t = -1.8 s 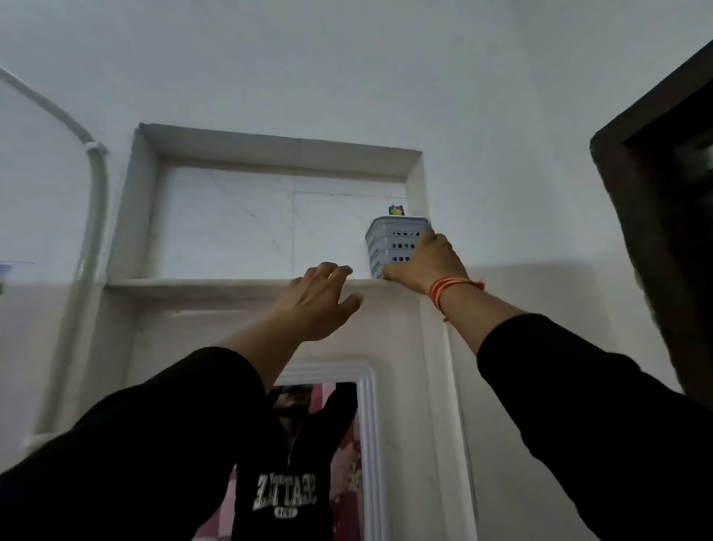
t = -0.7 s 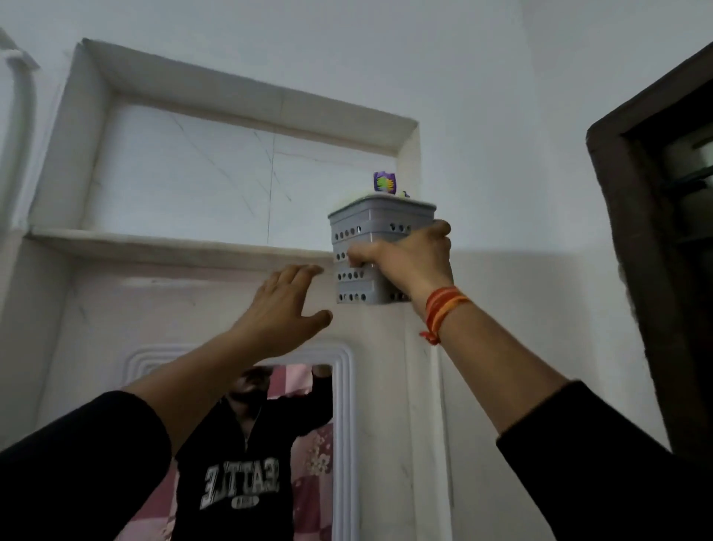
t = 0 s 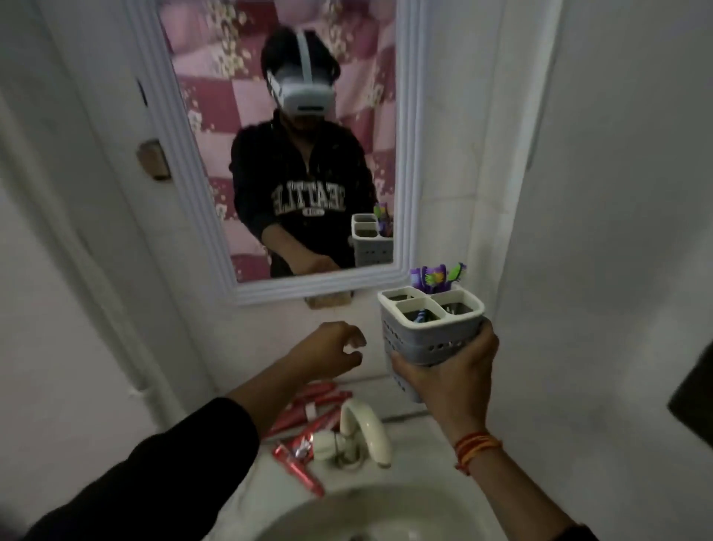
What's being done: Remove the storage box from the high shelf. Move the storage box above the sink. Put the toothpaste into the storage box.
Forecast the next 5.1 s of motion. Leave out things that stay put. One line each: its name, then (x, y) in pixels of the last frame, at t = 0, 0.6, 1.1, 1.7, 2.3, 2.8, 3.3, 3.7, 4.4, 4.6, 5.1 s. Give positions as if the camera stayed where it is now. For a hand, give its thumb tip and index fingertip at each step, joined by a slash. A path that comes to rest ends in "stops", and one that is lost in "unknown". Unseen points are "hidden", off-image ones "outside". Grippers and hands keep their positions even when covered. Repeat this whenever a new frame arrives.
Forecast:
gray perforated storage box: (430, 335) (416, 425) (413, 429) (417, 444) (413, 430) (411, 427) (414, 438) (411, 429) (410, 424) (410, 427) (414, 434)
red toothpaste tube: hidden (347, 408) (360, 378) (426, 417) (435, 429) stops
red toothpaste tube: hidden hidden hidden hidden (333, 395) (378, 372) (424, 419) (426, 431) stops
red toothpaste tube: hidden hidden hidden hidden hidden hidden hidden hidden (353, 378) (378, 369) (400, 432)
left hand: (357, 358)/(360, 346) (348, 407)/(341, 405) (388, 361)/(386, 347) (421, 407)/(432, 386) (326, 400)/(327, 389) (380, 379)/(383, 364) (423, 410)/(425, 389) (371, 369)/(379, 364) (353, 383)/(355, 366) (378, 376)/(381, 360) (403, 405)/(390, 401)
right hand: (388, 358)/(469, 314) (384, 473)/(437, 424) (387, 482)/(429, 419) (387, 479)/(428, 421) (392, 479)/(424, 425) (388, 480)/(413, 429) (391, 474)/(425, 415) (417, 437)/(417, 415) (417, 440)/(413, 414) (428, 426)/(415, 412) (401, 464)/(420, 421)

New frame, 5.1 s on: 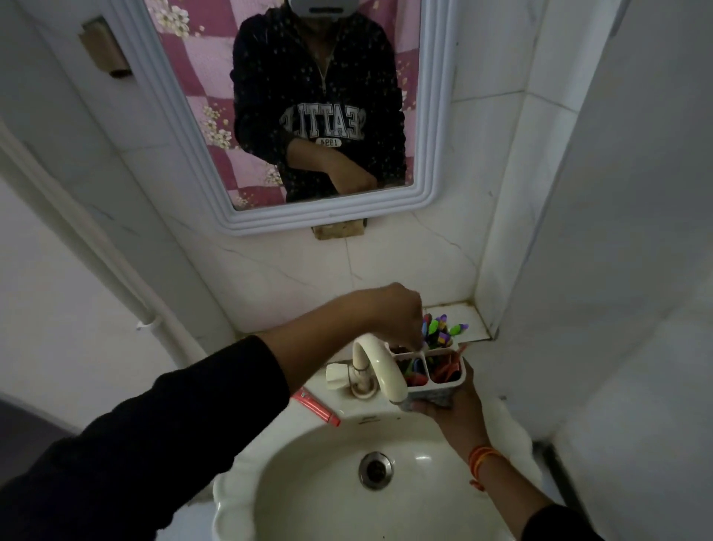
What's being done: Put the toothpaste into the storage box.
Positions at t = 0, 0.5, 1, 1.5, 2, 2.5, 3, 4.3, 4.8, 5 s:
small red toothpaste tube: (315, 406) (315, 408) (308, 379) (405, 335) hidden hidden hidden hidden hidden hidden
red toothpaste tube with white cap: (293, 346) (293, 346) (293, 346) (292, 349) (291, 351) (291, 353) (338, 318) (400, 335) stops
flattened red toothpaste tube: (271, 336) (271, 336) (271, 336) (271, 336) (271, 336) (271, 336) hidden (285, 336) (349, 286) (389, 308)
left hand: (418, 343)/(404, 339) (287, 406)/(303, 390) (299, 372)/(303, 359) (407, 307)/(409, 302) (403, 324)/(392, 322) (314, 355)/(312, 346) (352, 327)/(351, 304) (279, 342)/(285, 332) (346, 285)/(346, 279) (384, 293)/(389, 282)
right hand: (414, 397)/(436, 358) (412, 408)/(438, 359) (406, 407)/(437, 356) (413, 410)/(443, 360) (415, 412)/(440, 360) (428, 398)/(434, 364) (418, 405)/(436, 360) (408, 397)/(428, 359) (411, 399)/(431, 364) (409, 387)/(430, 362)

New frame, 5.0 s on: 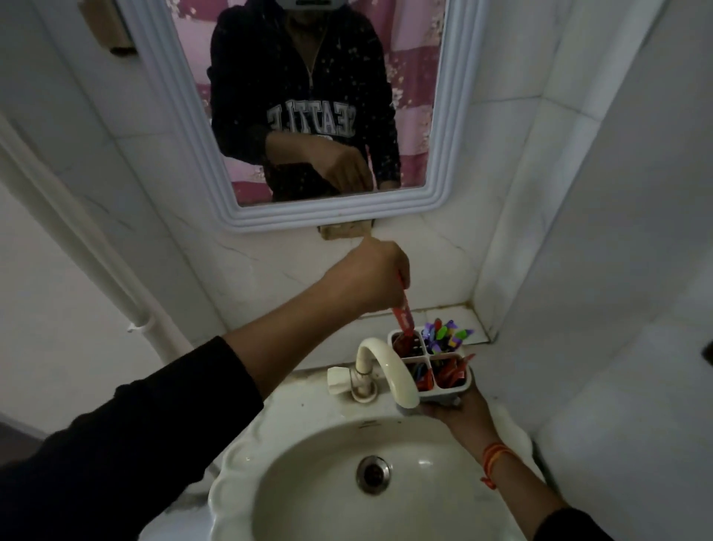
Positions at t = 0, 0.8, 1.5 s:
gray perforated storage box: (431, 365) (439, 351) (461, 310)
flattened red toothpaste tube: (402, 311) (427, 322) (427, 322)
left hand: (396, 296)/(401, 284) (403, 314)/(405, 323) (423, 289)/(427, 296)
right hand: (417, 392)/(435, 365) (432, 389)/(447, 348) (466, 335)/(481, 307)

